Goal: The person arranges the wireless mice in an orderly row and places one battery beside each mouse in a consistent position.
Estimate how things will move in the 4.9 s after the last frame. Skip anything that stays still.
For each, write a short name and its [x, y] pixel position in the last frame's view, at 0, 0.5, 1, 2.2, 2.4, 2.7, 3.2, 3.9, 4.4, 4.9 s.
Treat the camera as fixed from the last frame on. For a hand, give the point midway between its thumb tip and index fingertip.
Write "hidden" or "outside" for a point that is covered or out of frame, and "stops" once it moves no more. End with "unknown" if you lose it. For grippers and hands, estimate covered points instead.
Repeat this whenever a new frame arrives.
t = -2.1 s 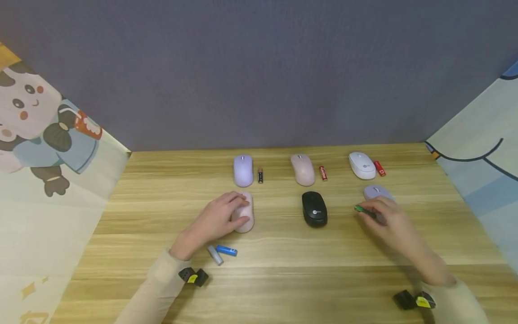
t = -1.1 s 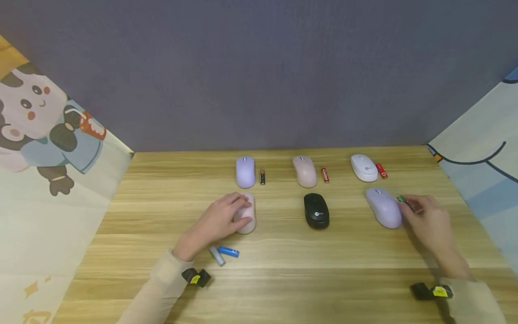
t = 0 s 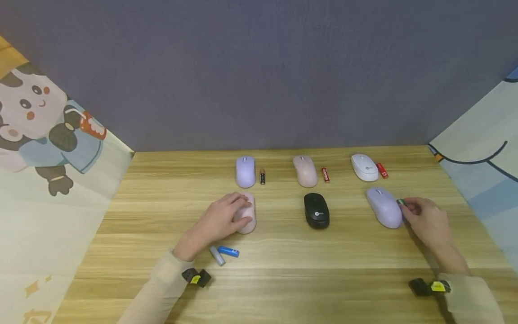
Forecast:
right hand: [410, 207] [410, 206] [410, 206] [410, 206] [410, 206] [411, 205] [412, 199] [369, 203] [340, 212] [306, 228]

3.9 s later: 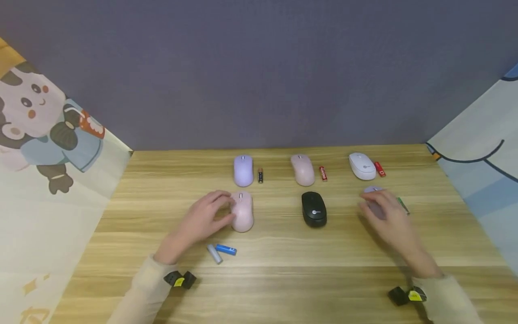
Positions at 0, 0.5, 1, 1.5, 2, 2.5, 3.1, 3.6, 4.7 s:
blue battery: [226, 249] [226, 249] [226, 249] [226, 249] [226, 249] [226, 249] [225, 250] [226, 248] [245, 241]
left hand: [236, 211] [217, 215] [205, 219] [201, 222] [198, 222] [194, 221] [195, 222] [198, 223] [205, 226]
right hand: [366, 202] [337, 211] [303, 226] [272, 242] [252, 251] [237, 259] [229, 255] [228, 251] [246, 246]

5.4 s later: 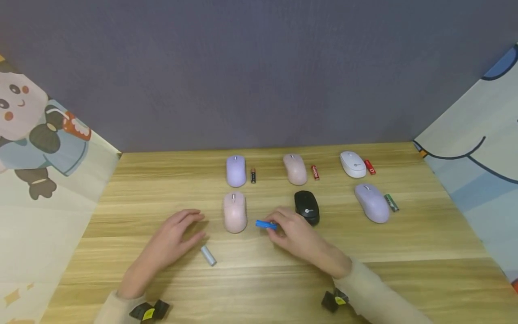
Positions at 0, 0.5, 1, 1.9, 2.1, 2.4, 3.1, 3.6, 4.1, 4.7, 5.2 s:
blue battery: [266, 225] [289, 214] [312, 207] [330, 203] stops
left hand: [204, 227] [209, 226] [214, 226] [215, 227] unknown
right hand: [269, 228] [292, 217] [316, 211] [334, 206] [335, 207] [335, 207] [331, 204] stops

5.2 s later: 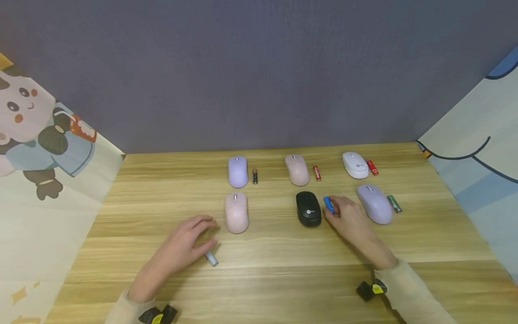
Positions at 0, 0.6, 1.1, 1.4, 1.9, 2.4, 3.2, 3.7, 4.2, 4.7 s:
gray battery: [210, 257] [210, 257] [210, 257] [210, 257] [210, 255] [210, 255] [210, 256] [212, 256] [218, 251] [227, 239]
left hand: [218, 235] [217, 244] [218, 251] [217, 254] [218, 257] [216, 258] [216, 259] [217, 259] [222, 253] [232, 240]
right hand: [332, 204] [338, 200] [353, 196] [360, 196] [366, 198] stops

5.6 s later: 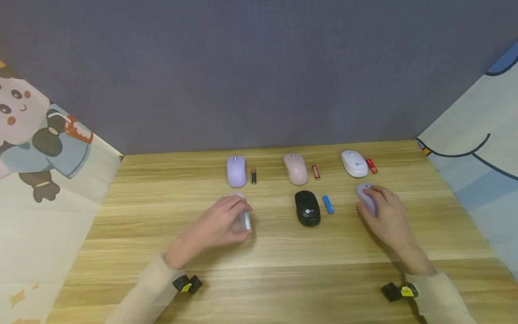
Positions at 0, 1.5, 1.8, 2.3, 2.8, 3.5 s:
gray battery: [247, 221] [259, 206] stops
left hand: [253, 223] [265, 209] stops

